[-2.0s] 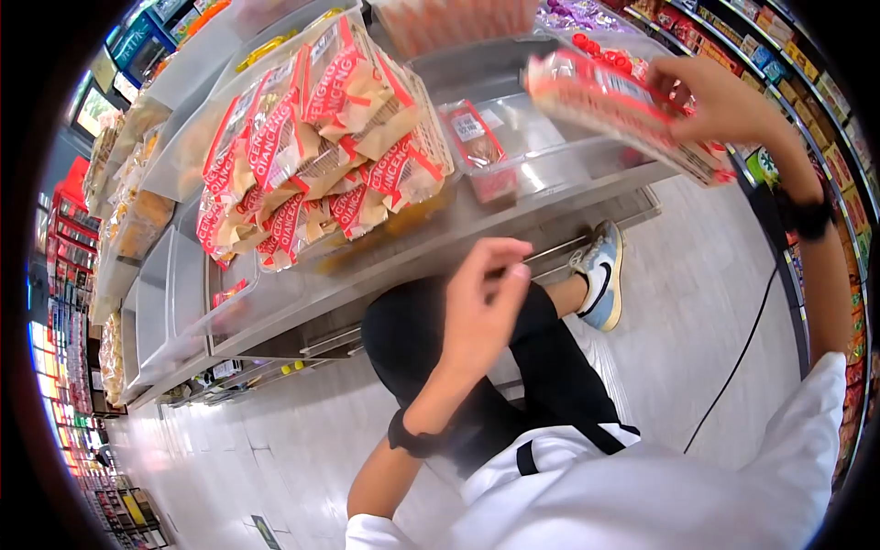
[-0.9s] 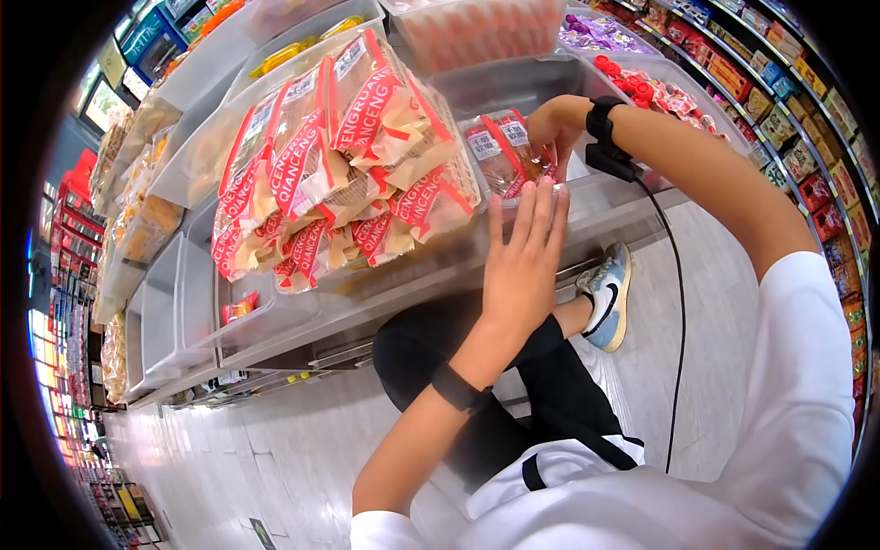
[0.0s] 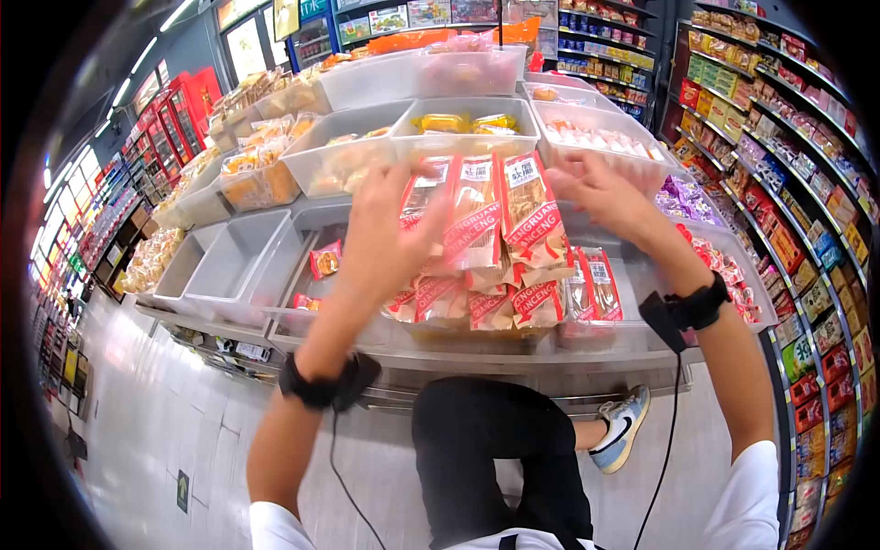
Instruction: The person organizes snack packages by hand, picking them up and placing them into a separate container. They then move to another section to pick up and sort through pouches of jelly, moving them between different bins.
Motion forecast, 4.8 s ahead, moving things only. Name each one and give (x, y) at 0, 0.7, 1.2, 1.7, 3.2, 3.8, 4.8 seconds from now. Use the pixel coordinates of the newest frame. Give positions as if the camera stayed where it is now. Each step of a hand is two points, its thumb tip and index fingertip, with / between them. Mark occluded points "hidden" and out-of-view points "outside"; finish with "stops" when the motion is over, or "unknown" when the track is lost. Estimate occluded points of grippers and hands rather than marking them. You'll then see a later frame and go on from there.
red and cream pastry package: (531, 206) (523, 197) (668, 218) (630, 283) (645, 302) (645, 302) hidden
red and cream pastry package: hidden hidden (543, 233) (543, 233) (660, 276) (649, 283) hidden
red and cream pastry package: (476, 213) (474, 212) (492, 225) (499, 226) (562, 236) (608, 281) (628, 296)
left hand: (454, 218)/(443, 177) (473, 255)/(473, 191) (480, 264)/(483, 202) (488, 268)/(492, 203) (547, 267)/(582, 221) (592, 318)/(623, 284) (616, 336)/(639, 316)
right hand: (550, 187)/(560, 159) (508, 245)/(486, 203) (699, 209)/(688, 190) (643, 299)/(638, 288) (669, 263)/(671, 255) (654, 291)/(660, 280) (654, 323)/(643, 326)

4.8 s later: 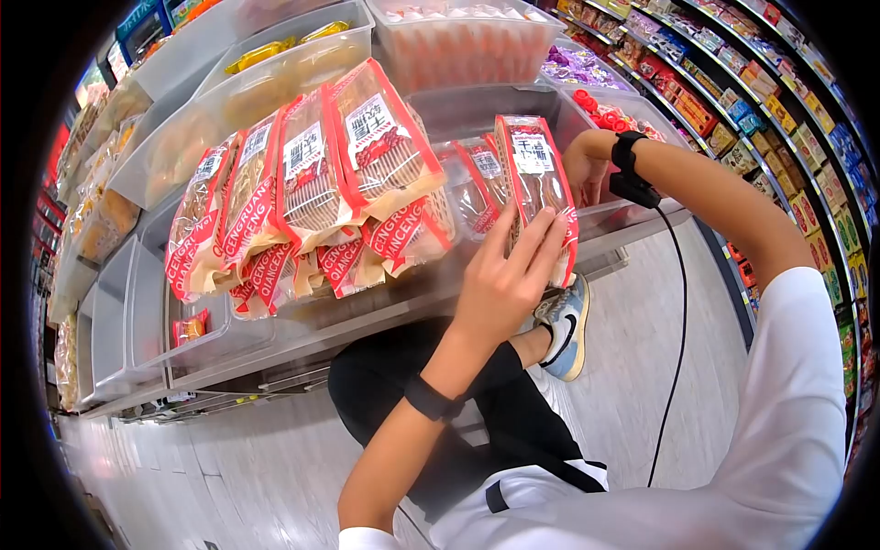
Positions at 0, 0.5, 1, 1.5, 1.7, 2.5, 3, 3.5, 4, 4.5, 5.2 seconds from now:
red and cream pastry package: (538, 188) (531, 189) (452, 159) (467, 178) stops
red and cream pastry package: (384, 139) (384, 139) (384, 139) (374, 136) (385, 128) (571, 136) (523, 160) (495, 157) (512, 163) stops
red and cream pastry package: (311, 169) (311, 169) (311, 169) (299, 151) (311, 157) (385, 172) (497, 384) (495, 400) (569, 370) (618, 158) (552, 172)
left hand: (535, 247)/(562, 214) (544, 248)/(555, 210) (503, 339)/(521, 323) (344, 219)/(311, 152) (339, 228)/(310, 154) (299, 248)/(258, 172) (342, 435)/(355, 329) (352, 420)/(379, 336) (421, 361)/(454, 261) (562, 277)/(575, 223) (173, 225)/(140, 200)
right hand: (574, 209)/(562, 215) (529, 146)/(528, 164) (462, 151)/(460, 151) (358, 131)/(398, 96) (380, 144)/(400, 92) (582, 80)/(573, 51) (500, 141)/(521, 142) (499, 160)/(496, 134) (637, 401)/(599, 290) (644, 178)/(635, 142) (505, 151)/(505, 121)

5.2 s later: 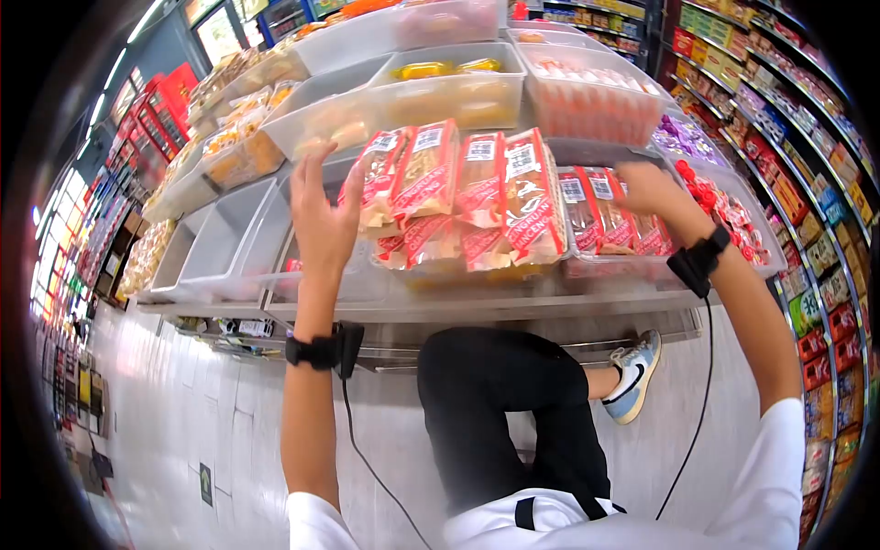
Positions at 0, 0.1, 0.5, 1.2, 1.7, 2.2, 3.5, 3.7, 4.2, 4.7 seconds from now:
red and cream pastry package: (428, 170) (428, 170) (436, 150) (695, 191) (664, 209) (673, 211) stops
red and cream pastry package: (378, 179) (379, 179) (380, 173) (483, 174) (612, 251) (631, 320) (655, 226) (648, 238) (656, 258) (648, 263)
left hand: (363, 168)/(336, 140) (365, 167)/(350, 152) (366, 173)/(368, 152) (417, 185)/(432, 154) (571, 255)/(583, 233) (596, 330)/(600, 288) (599, 210)/(604, 198) (621, 224)/(620, 203) (635, 276)/(640, 239) (627, 283)/(630, 249)
right hand: (614, 198)/(617, 175) (553, 165)/(557, 131) (430, 200)/(429, 185) (736, 208)/(730, 200) (680, 237)/(676, 227) (682, 293)/(666, 266) (689, 247)/(678, 211) (689, 249)/(667, 216) (668, 240)/(658, 225) (658, 245)/(653, 243)

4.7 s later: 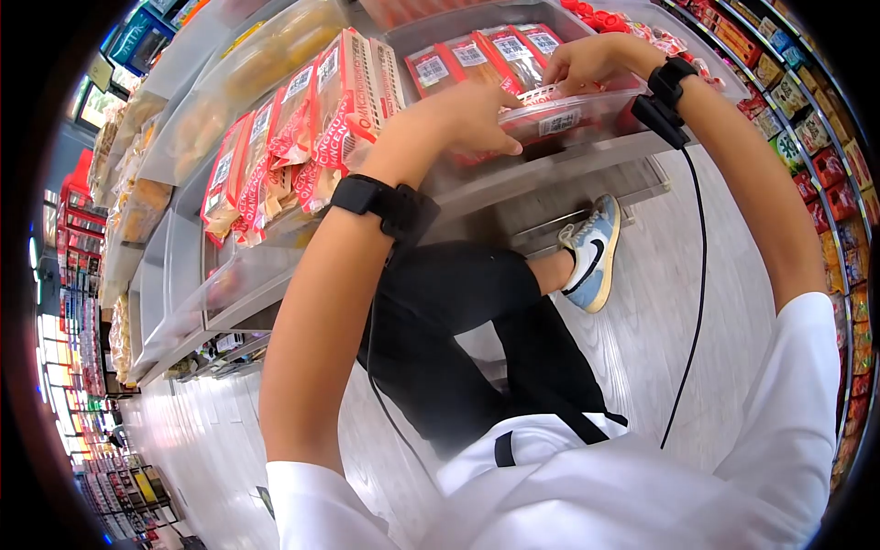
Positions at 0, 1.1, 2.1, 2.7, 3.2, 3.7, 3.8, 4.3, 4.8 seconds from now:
red and cream pastry package: (294, 113) (294, 113) (294, 113) (294, 113) (294, 113) (294, 113) (294, 113) (285, 115) (272, 119)
left hand: (516, 149)/(513, 107) (551, 140)/(518, 108) (543, 140)/(510, 108) (555, 121)/(510, 105) (501, 95)/(489, 80) (430, 49)/(427, 27) (302, 60)/(295, 50) (273, 196)/(244, 133) (263, 202)/(250, 146)
right hand: (557, 93)/(553, 92) (574, 109)/(545, 104) (582, 109)/(561, 106) (576, 106)/(560, 96) (530, 89)/(506, 42) (435, 23)/(450, 9) (348, 30)/(387, 11) (294, 166)/(294, 96) (298, 115)/(307, 105)

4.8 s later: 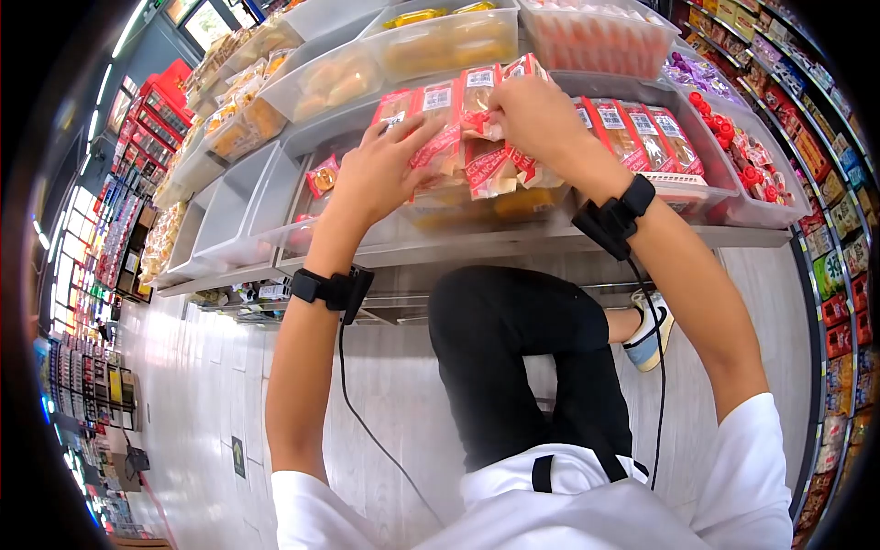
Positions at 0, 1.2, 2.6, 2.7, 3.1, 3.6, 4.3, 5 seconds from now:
red and cream pastry package: (480, 103) (630, 128) (622, 106) (616, 103) (600, 114) (589, 124) stops
red and cream pastry package: (520, 80) (644, 137) (686, 127) (682, 128) (674, 124) (684, 132) (695, 144) (656, 120)
red and cream pastry package: (437, 131) (595, 47) (652, 127) (648, 134) (643, 140) (646, 143) (676, 85) (630, 128)
left hand: (430, 169)/(441, 115) (603, 71)/(605, 35) (672, 171)/(667, 131) (654, 160)/(645, 129) (606, 157)/(602, 135) (623, 160)/(638, 137) (697, 59)/(660, 30) (508, 130)/(484, 104)
right hand: (493, 111)/(500, 107) (659, 99)/(659, 93) (690, 170)/(679, 127) (689, 169)/(677, 126) (692, 154)/(678, 124) (722, 158)/(704, 129) (704, 97)/(697, 80) (631, 131)/(647, 120)

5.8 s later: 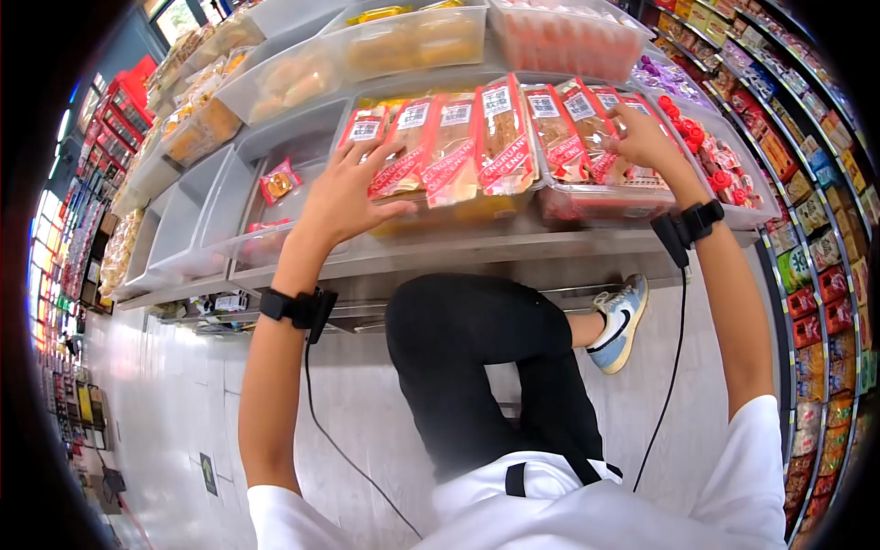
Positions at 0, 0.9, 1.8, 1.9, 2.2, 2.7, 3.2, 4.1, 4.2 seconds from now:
red and cream pastry package: (505, 135) (505, 135) (505, 135) (505, 135) (505, 135) (495, 135) (501, 130) (617, 167) (616, 167)
left hand: (412, 204)/(397, 141) (416, 185)/(415, 138) (411, 185)/(400, 133) (410, 186)/(401, 135) (419, 189)/(403, 133) (469, 196)/(465, 135) unknown
right hand: (609, 139)/(610, 113) (590, 156)/(577, 116) (672, 176)/(638, 119) (674, 174)/(642, 122) (548, 116)/(552, 97) (482, 129)/(505, 100) (486, 117)/(500, 106) (640, 161)/(618, 142) (632, 164)/(611, 144)

